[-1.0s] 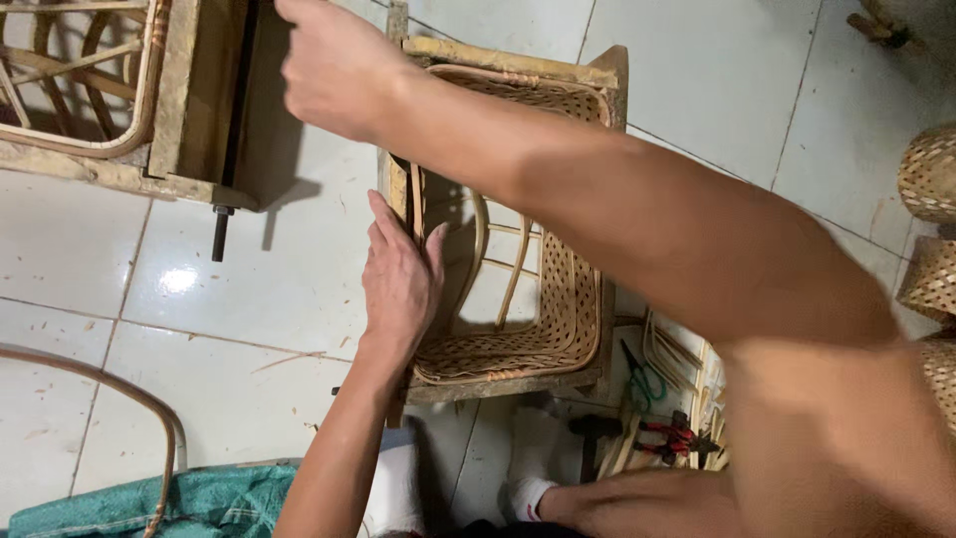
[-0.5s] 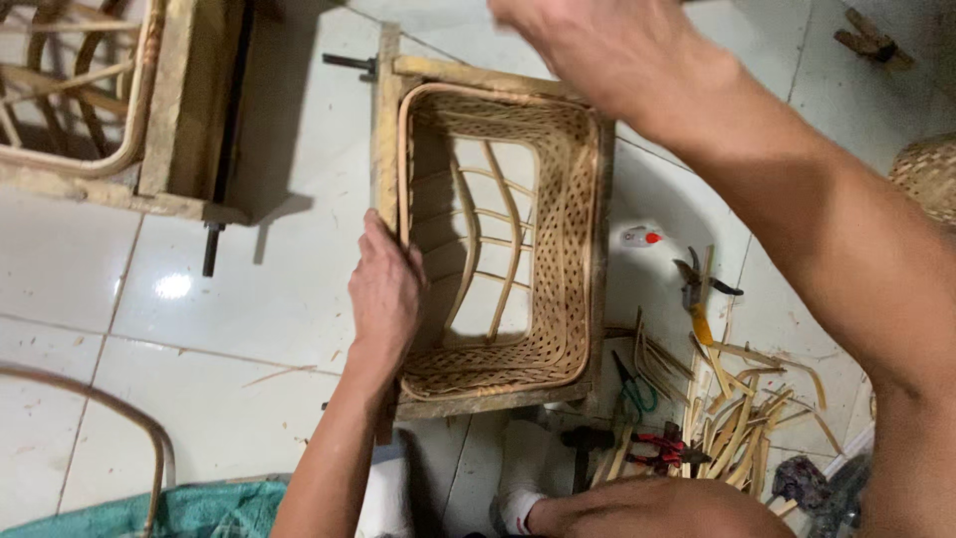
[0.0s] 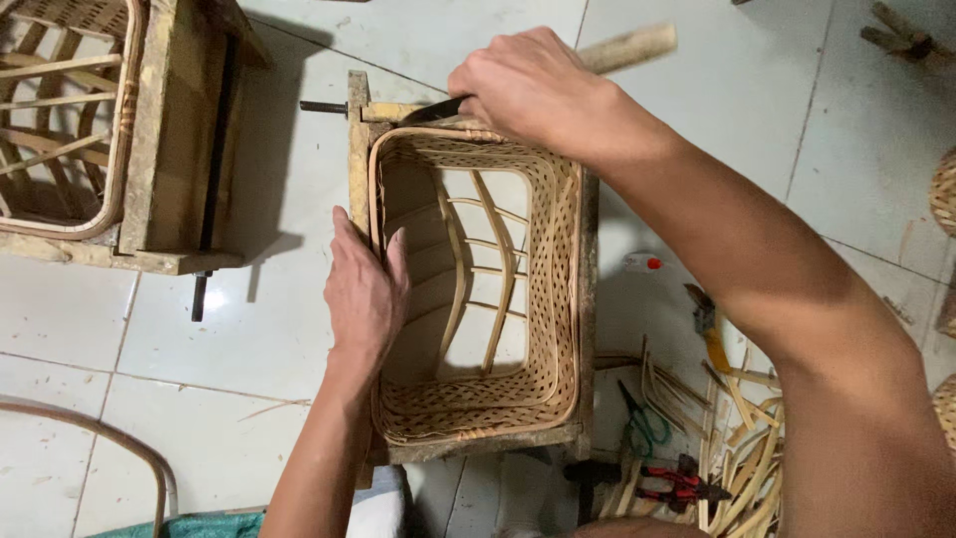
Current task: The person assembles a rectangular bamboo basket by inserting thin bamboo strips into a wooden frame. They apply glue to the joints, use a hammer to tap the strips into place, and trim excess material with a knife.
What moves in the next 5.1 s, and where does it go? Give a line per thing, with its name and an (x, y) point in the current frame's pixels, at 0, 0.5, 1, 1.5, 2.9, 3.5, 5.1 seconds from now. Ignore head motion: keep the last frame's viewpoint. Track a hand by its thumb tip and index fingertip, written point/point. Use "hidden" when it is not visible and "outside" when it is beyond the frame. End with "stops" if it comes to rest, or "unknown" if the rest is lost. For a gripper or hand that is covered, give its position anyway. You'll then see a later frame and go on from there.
woven bamboo basket in wooden frame: (475, 281) (478, 275) (466, 286) (458, 290) (460, 309) (415, 308) (516, 288)
wooden-handled knife with black blade: (530, 78) (499, 65) (680, 109) (694, 139) (642, 507) (697, 500) hidden
left hand: (399, 234)/(331, 204) (388, 225)/(342, 204) (399, 240)/(331, 205) (391, 345)/(327, 300) (362, 512)/(349, 478) (326, 479)/(314, 473) (487, 416)/(474, 403)
right hand: (465, 100)/(468, 101) (459, 96)/(465, 94) (602, 110)/(606, 101) (619, 148)/(627, 150) (626, 497)/(648, 458) (679, 493)/(705, 468) unknown

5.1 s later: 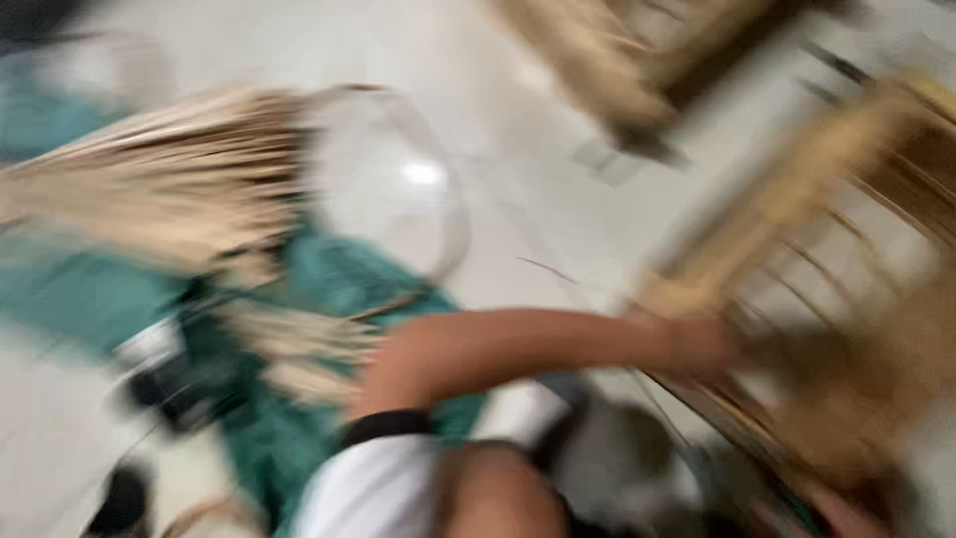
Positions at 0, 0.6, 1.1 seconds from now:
woven bamboo basket in wooden frame: (822, 299) (778, 308) (783, 313)
left hand: (729, 382)/(717, 363) (668, 397)/(646, 367) (675, 408)/(643, 379)

